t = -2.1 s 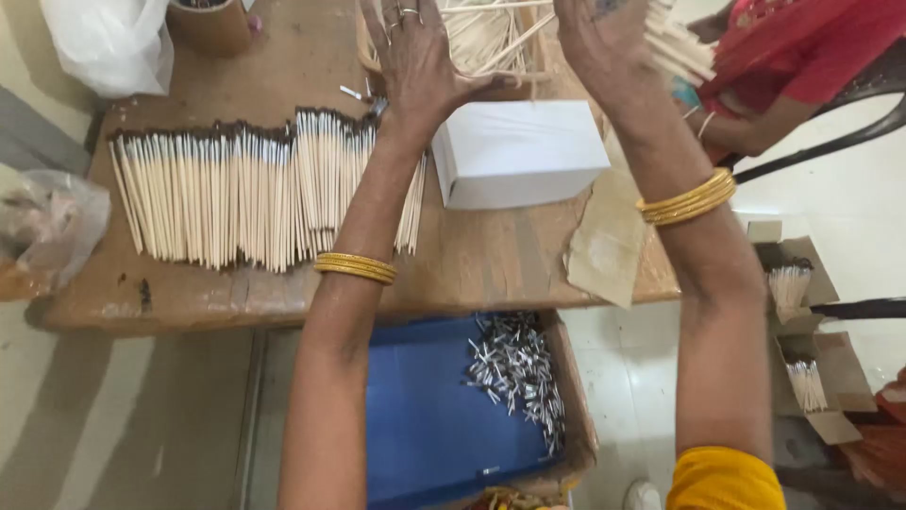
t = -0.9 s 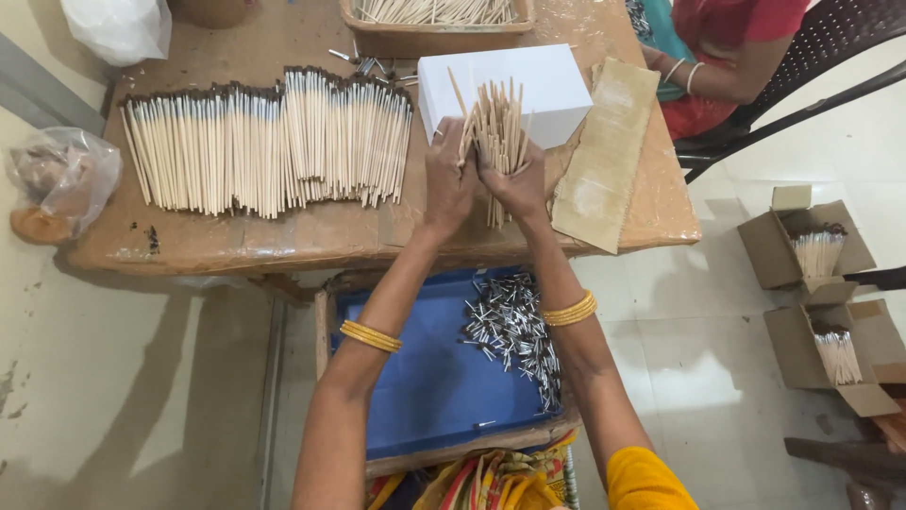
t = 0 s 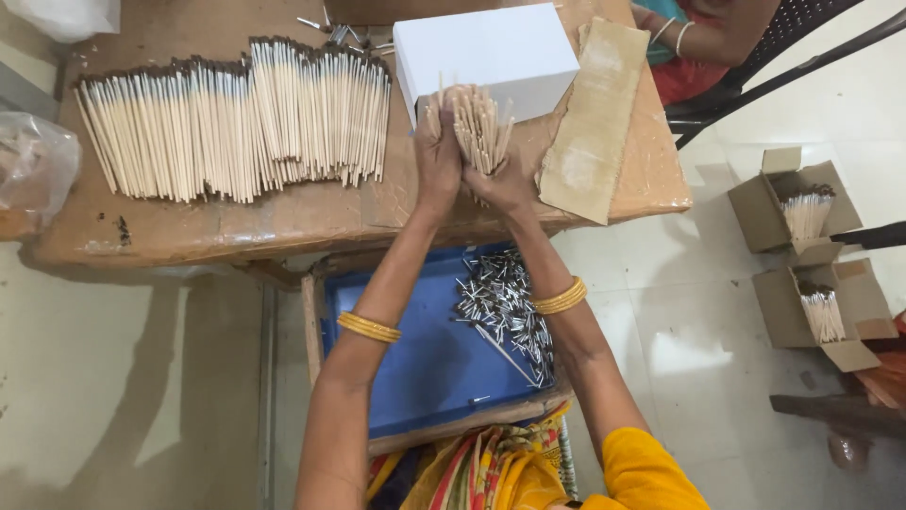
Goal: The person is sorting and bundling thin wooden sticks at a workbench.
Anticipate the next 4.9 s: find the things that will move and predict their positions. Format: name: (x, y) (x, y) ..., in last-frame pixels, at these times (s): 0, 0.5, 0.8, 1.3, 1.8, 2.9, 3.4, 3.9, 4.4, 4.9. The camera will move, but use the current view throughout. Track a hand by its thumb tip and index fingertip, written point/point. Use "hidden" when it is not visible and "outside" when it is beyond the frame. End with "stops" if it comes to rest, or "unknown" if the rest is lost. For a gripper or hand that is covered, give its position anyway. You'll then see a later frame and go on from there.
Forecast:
bundle of thin wooden sticks: (478, 135) (524, 124) (510, 137) (506, 134) (469, 315) (473, 331) (508, 319) (450, 373) (476, 416) (425, 350)
single thin wooden stick: (505, 354) (505, 354) (505, 354) (502, 327) (461, 374) hidden hidden hidden hidden hidden
left hand: (448, 106)/(471, 99) (484, 164)/(471, 122) (488, 352)/(492, 335) (460, 356)/(464, 348) (447, 340)/(446, 331) (454, 345)/(454, 342) (478, 336)/(464, 304) (470, 366)/(469, 359) (495, 432)/(501, 412) (446, 353)/(442, 337)
right hand: (463, 165)/(461, 148) (483, 143)/(506, 107) (476, 148)/(491, 116) (484, 173)/(491, 150) (456, 342)/(454, 327) (462, 362)/(461, 335) (498, 345)/(493, 324) (496, 322)/(475, 343) (480, 350)/(461, 366) (483, 311)/(475, 308)

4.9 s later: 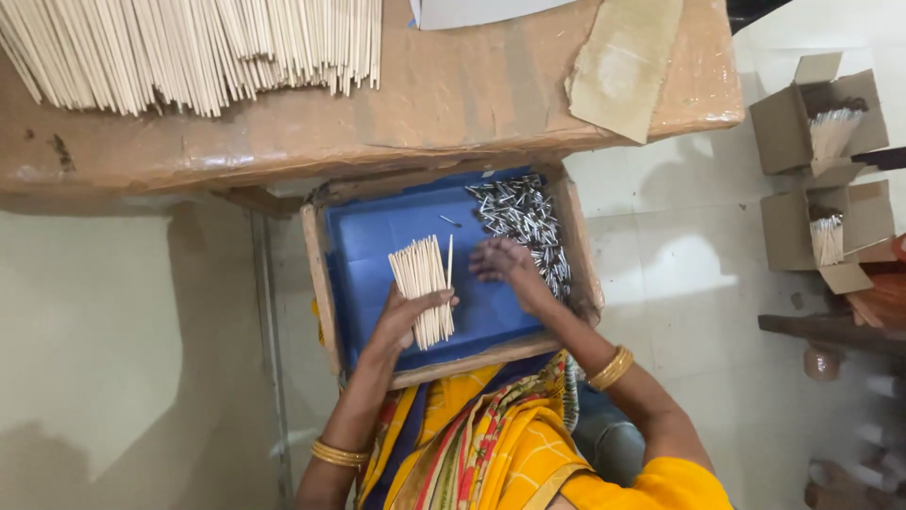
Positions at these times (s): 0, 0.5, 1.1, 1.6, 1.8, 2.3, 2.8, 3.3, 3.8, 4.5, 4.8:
second bundle of thin wooden sticks: hidden (465, 270) (484, 262) (480, 332) (481, 331) (483, 316) (485, 280) (494, 269) (482, 332) (475, 318) (482, 337)
right hand: (488, 251)/(478, 247) (459, 281)/(460, 280) (467, 275)/(466, 275) (474, 321)/(450, 311) (474, 318)/(449, 312) (464, 294)/(472, 285) (479, 263)/(478, 268) (490, 259)/(482, 253) (472, 320)/(453, 310) (480, 324)/(456, 302) (477, 325)/(459, 313)

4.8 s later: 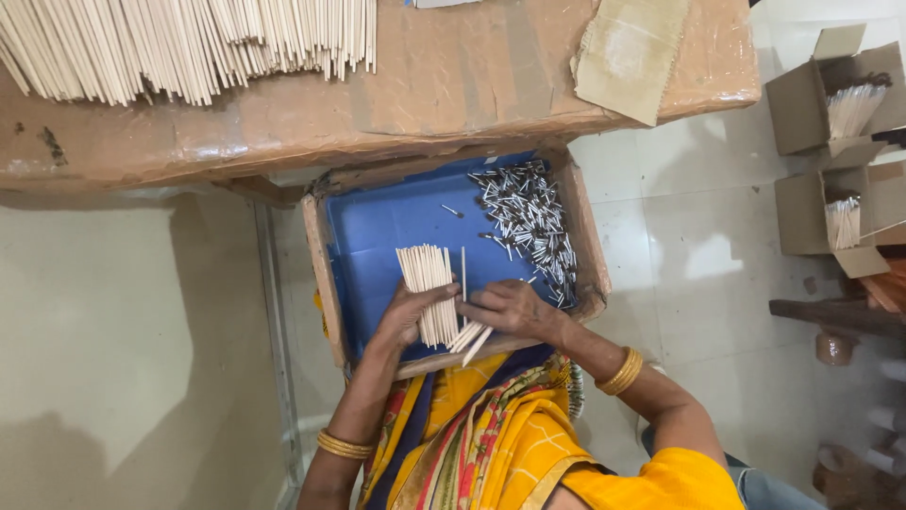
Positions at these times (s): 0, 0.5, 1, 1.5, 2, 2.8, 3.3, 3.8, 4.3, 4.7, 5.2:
second bundle of thin wooden sticks: (481, 326) (484, 327) (484, 328) (490, 271) (498, 276) (479, 327) (490, 264) (473, 325) (482, 265) (482, 277) (475, 324)
right hand: (476, 313)/(458, 302) (473, 315)/(459, 308) (474, 320)/(459, 311) (465, 282)/(464, 280) (481, 296)/(478, 290) (475, 313)/(453, 305) (471, 265)/(467, 271) (474, 317)/(448, 306) (465, 279)/(461, 271) (473, 295)/(468, 287) (479, 321)/(454, 311)

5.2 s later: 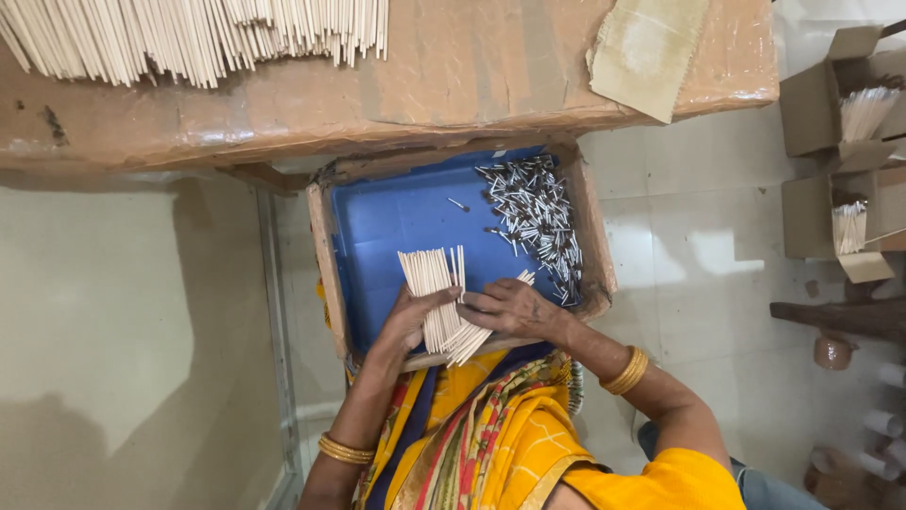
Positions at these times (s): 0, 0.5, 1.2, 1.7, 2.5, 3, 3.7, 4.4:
second bundle of thin wooden sticks: (481, 322) (478, 326) (498, 268) (491, 269) (489, 323) (494, 272) (498, 269) (505, 274)
left hand: (455, 292)/(451, 280) (454, 291)/(453, 281) (464, 294)/(460, 279) (467, 295)/(465, 277) (458, 289)/(457, 277) (471, 294)/(469, 282) (470, 293)/(469, 273) (459, 287)/(463, 276)
right hand: (485, 318)/(460, 307) (480, 318)/(458, 308) (473, 275)/(472, 273) (464, 281)/(467, 269) (469, 330)/(468, 304) (469, 277)/(468, 277) (471, 277)/(474, 274) (490, 296)/(489, 288)

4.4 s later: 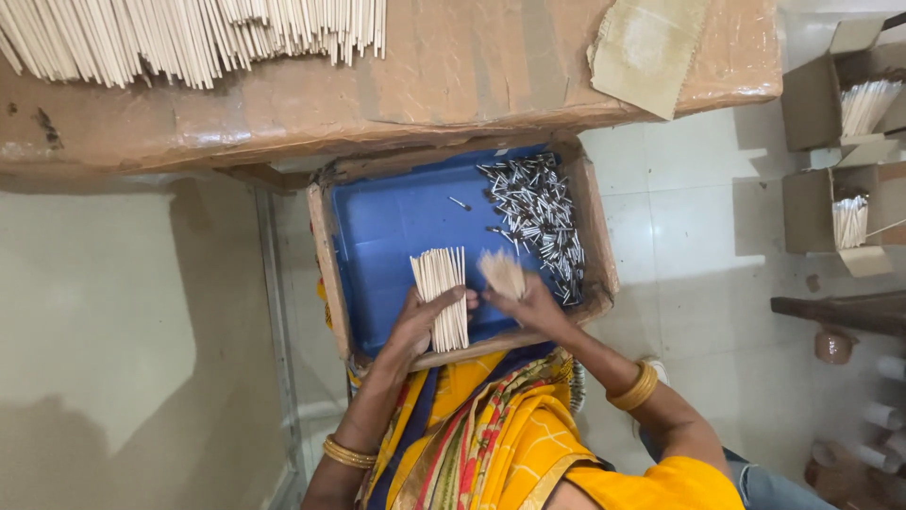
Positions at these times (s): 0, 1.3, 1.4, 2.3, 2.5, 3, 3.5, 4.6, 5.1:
second bundle of thin wooden sticks: (504, 276) (502, 297) (492, 327) (494, 313) (493, 268) (468, 321) (493, 270) (494, 281) (494, 305)
right hand: (489, 298)/(488, 290) (489, 306)/(483, 288) (482, 328)/(466, 310) (482, 297)/(478, 291) (472, 283)/(464, 266) (468, 315)/(460, 294) (471, 281)/(467, 270) (474, 291)/(470, 277) (482, 310)/(476, 282)

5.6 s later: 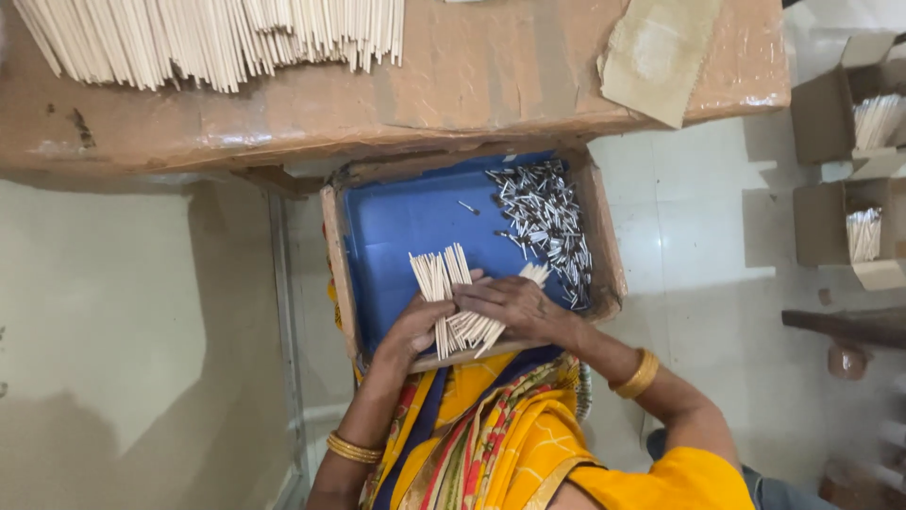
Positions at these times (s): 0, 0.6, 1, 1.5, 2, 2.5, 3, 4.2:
second bundle of thin wooden sticks: (490, 315) (521, 281) (494, 270) (495, 275) (497, 277) (500, 273) (517, 276) (495, 275)
left hand: (457, 312)/(477, 275) (453, 296)/(454, 254) (472, 302)/(471, 267) (468, 301)/(463, 279) (463, 298)/(470, 267) (473, 304)/(475, 265) (456, 303)/(467, 272) (462, 306)/(471, 264)
right hand: (485, 329)/(460, 299) (503, 290)/(501, 273) (469, 282)/(468, 268) (470, 286)/(469, 275) (481, 299)/(474, 271) (476, 282)/(470, 267) (500, 280)/(501, 261) (472, 288)/(468, 271)

